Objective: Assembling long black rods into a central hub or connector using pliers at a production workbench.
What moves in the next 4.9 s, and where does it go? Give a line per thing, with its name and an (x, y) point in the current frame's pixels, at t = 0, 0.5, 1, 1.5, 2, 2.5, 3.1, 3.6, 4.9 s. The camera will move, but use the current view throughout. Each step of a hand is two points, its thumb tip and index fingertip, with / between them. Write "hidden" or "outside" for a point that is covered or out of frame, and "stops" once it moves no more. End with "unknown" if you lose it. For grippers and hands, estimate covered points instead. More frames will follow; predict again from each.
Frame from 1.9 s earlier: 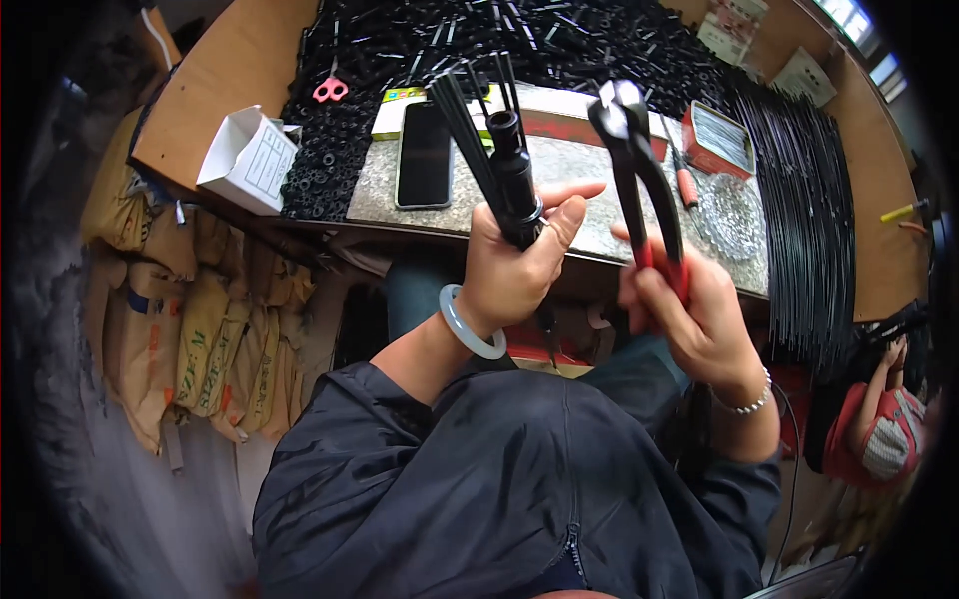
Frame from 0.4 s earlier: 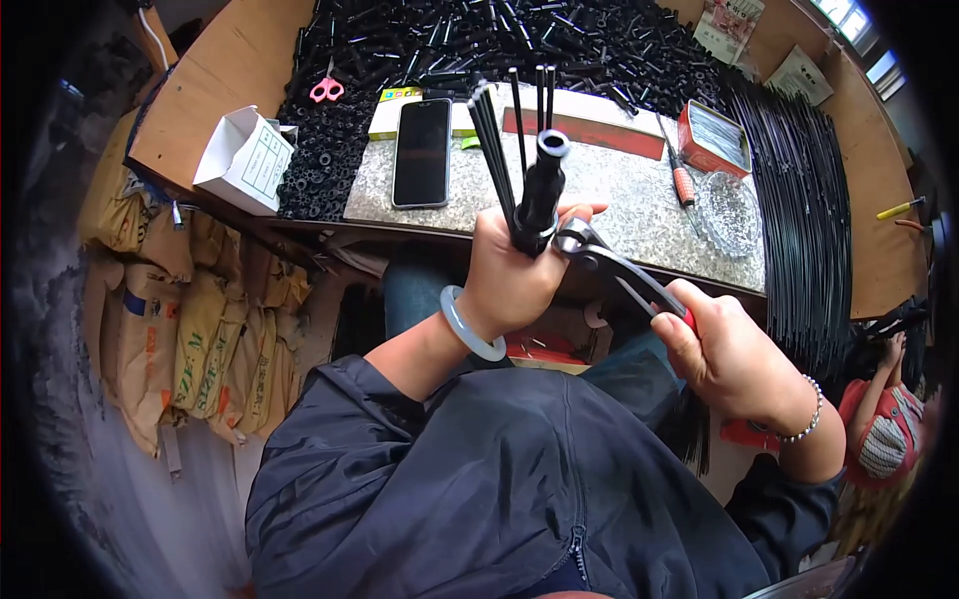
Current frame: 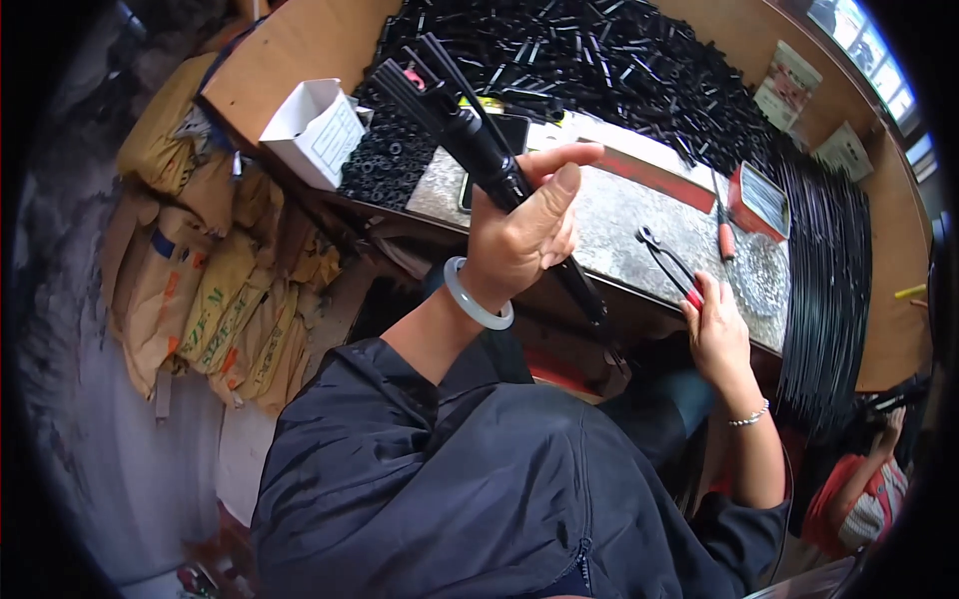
black rod and hub assembly: (506, 187) (563, 332) (678, 322) (690, 365) (667, 395) (679, 324) (684, 331) (679, 324) (688, 337)
small black ring connector: hidden hidden hidden hidden hidden hidden (755, 248) (744, 269) (726, 306)
left hand: (567, 167)/(598, 150) (489, 245)/(559, 263) (700, 365)/(716, 307) (712, 338)/(716, 331) (434, 161)/(431, 154) (395, 137)/(389, 128) (739, 233)/(764, 220) (727, 257)/(749, 237) (705, 324)/(746, 254)
right hand: (689, 307)/(702, 276) (659, 461)/(677, 346) (587, 354)/(587, 363) (753, 355)/(715, 302) (769, 405)/(758, 383) (689, 322)/(718, 308) (692, 326)/(692, 316) (677, 314)/(682, 296) (693, 321)/(681, 313)

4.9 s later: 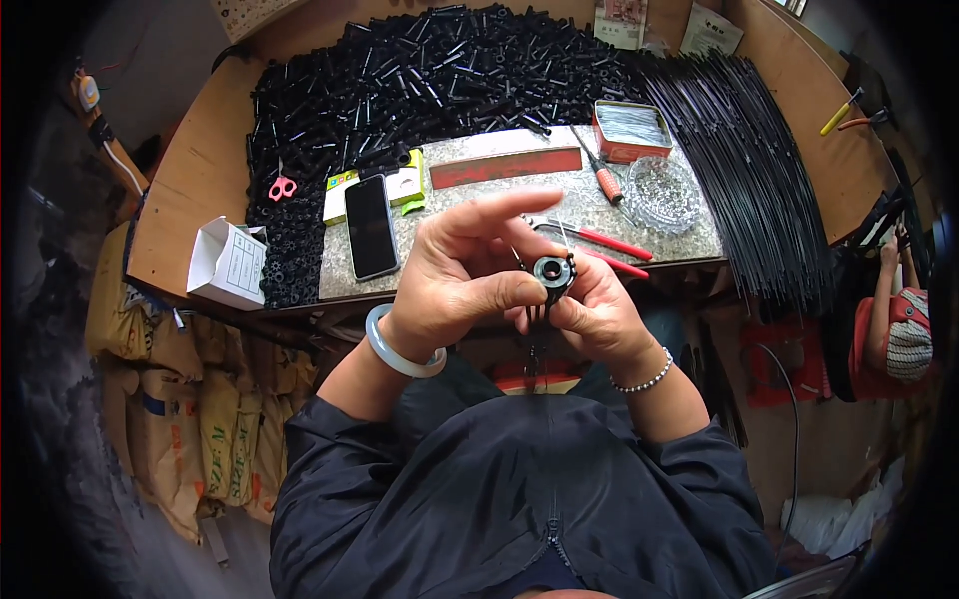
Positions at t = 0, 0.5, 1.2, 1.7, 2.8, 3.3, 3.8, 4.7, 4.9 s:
red-handled pliers: (587, 244) (587, 244) (587, 244) (587, 244) (566, 242) (583, 257) (591, 285) (589, 285) (574, 343)
black rod and hub assembly: (539, 314) (560, 282) (538, 283) (518, 263) (422, 291) (425, 285) (422, 289) (461, 272) (470, 287)
small black ring connector: (553, 271) (547, 247) (525, 258) (509, 237) (402, 277) (404, 268) (404, 272) (459, 251) (467, 267)
left hand: (539, 298)/(550, 212) (550, 265)/(560, 224) (536, 290)/(557, 173) (543, 254)/(515, 149) (445, 252)/(470, 234) (447, 244)/(468, 233) (439, 244)/(450, 221) (492, 234)/(512, 212) (504, 244)/(529, 224)
right hand: (548, 295)/(539, 292) (548, 294)/(550, 283) (542, 310)/(507, 321) (510, 284)/(511, 272) (581, 272)/(598, 258) (585, 303)/(574, 299) (591, 345)/(600, 327) (628, 322)/(653, 308) (625, 467)/(603, 412)

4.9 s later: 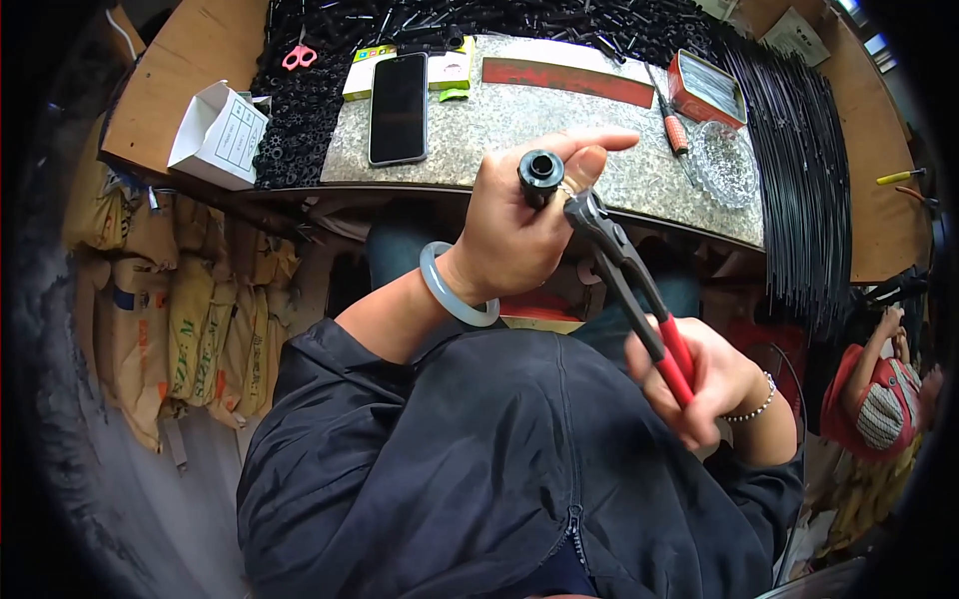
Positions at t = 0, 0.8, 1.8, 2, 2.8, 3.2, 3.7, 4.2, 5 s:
red-handled pliers: (637, 292) (630, 285) (638, 239) (703, 151) (766, 241) (710, 320) (629, 365) (623, 355) (635, 247)
black rod and hub assembly: (538, 195) (541, 220) (528, 206) (520, 210) (581, 224) (570, 228) (569, 228) (565, 220) (529, 177)
small black ring connector: (541, 169) (544, 198) (528, 187) (516, 191) (582, 209) (574, 210) (569, 206) (567, 199) (529, 154)
left hand: (604, 153)/(625, 141) (604, 182)/(622, 158) (579, 167)/(595, 152) (574, 171)/(594, 157) (648, 205)/(647, 203) (644, 213)/(640, 226) (621, 217)/(647, 174) (635, 217)/(646, 169) (589, 140)/(607, 123)
right hand: (664, 447)/(648, 378) (637, 343)/(662, 262) (629, 285)/(650, 295) (727, 179)/(728, 172) (682, 197)/(684, 192) (628, 222)/(647, 211) (583, 246)/(614, 222) (576, 239)/(607, 214) (647, 301)/(618, 253)

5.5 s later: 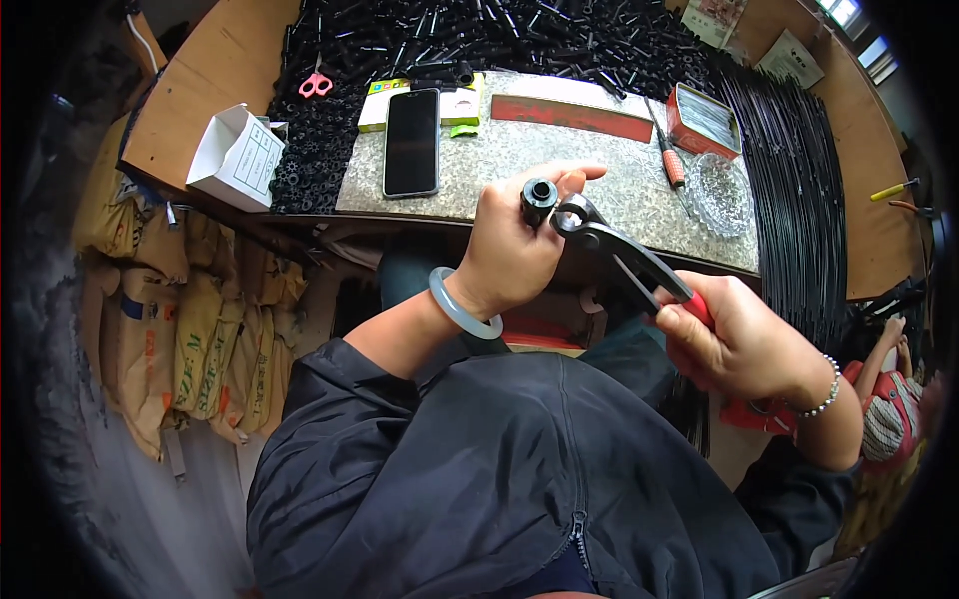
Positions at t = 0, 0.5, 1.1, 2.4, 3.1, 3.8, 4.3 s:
red-handled pliers: (637, 270) (652, 256) (659, 204) (662, 217) stops
black rod and hub assembly: (536, 214) (541, 203) (599, 252) hidden hidden hidden hidden
small black ring connector: (539, 195) (545, 178) (673, 157) hidden hidden hidden hidden
left hand: (584, 176)/(600, 170) (596, 174)/(609, 173) (568, 318)/(556, 289) (425, 294)/(426, 304) (488, 291)/(482, 302) (495, 297)/(488, 307) (496, 303)/(489, 311)
right hand: (653, 326)/(651, 328) (665, 302)/(686, 312) (666, 235)/(681, 209) (822, 278)/(798, 259) (845, 253)/(846, 256) (837, 246)/(840, 246) (847, 243)/(847, 253)

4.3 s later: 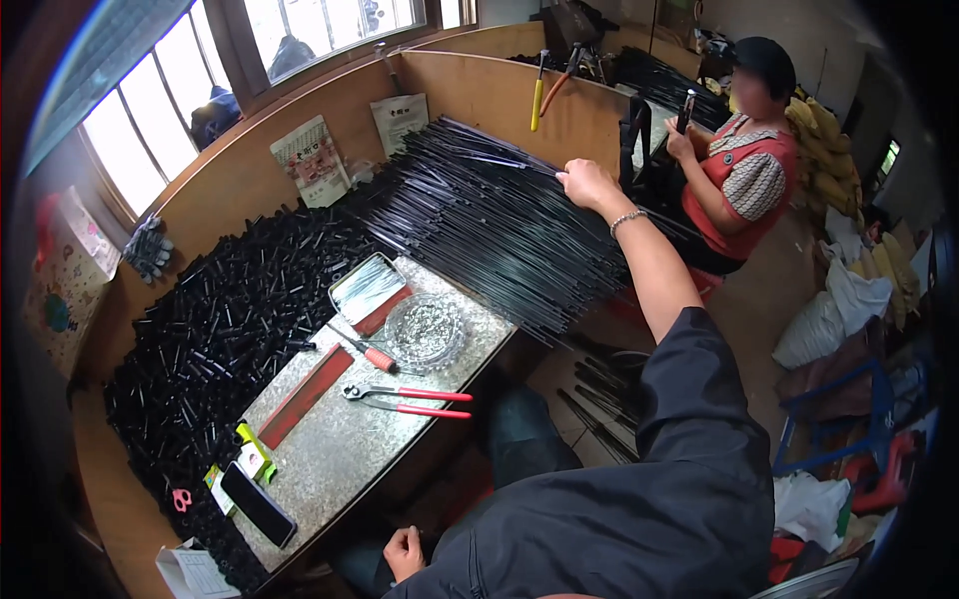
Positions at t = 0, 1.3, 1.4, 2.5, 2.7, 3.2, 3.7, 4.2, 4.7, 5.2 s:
bunch of long black rods: (551, 172) (258, 438) (257, 441) (220, 448) (202, 439) (195, 470) (242, 491) (244, 433) (309, 494) (303, 495)
single long black rod: hidden hidden hidden hidden (302, 289) (255, 324) (282, 362) (640, 466) hidden hidden
left hand: (411, 528)/(416, 534) (247, 408)/(180, 381) (244, 413)/(180, 382) (168, 433)/(162, 413) (165, 442)/(154, 425) (179, 448)/(170, 418) (178, 475)/(157, 453) (146, 456)/(141, 419) (216, 468)/(212, 424) (237, 465)/(233, 425)
right hand: (560, 183)/(571, 185) (401, 477)/(368, 446) (401, 473)/(368, 444) (472, 393)/(479, 404) (505, 316)/(500, 333) (432, 364)/(420, 357) (493, 416)/(494, 410) (690, 496)/(693, 495) (599, 472)/(596, 465) (560, 187)/(566, 183)

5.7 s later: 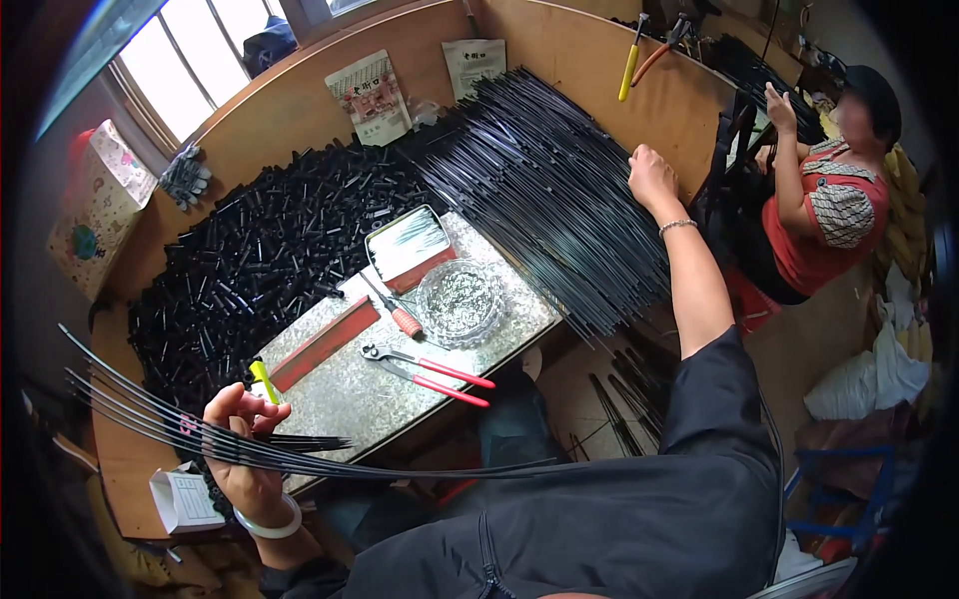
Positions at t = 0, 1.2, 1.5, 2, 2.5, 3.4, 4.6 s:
bunch of long black rods: (277, 458) (271, 404) (314, 423) (304, 401) (320, 410) (333, 426) (356, 411)
single long black rod: hidden hidden (612, 158) (363, 344) hidden hidden hidden
left hand: (227, 420)/(233, 382) (300, 394)/(289, 350) (280, 381)/(280, 338) (299, 366)/(260, 305) (320, 398)/(300, 353) (274, 373)/(266, 326) (391, 443)/(393, 421)
right hand: (631, 155)/(636, 159) (629, 151)/(635, 157) (564, 120)/(559, 129) (399, 377)/(395, 377) (368, 411)/(362, 418) (392, 459)/(393, 466) (438, 448)/(436, 439)

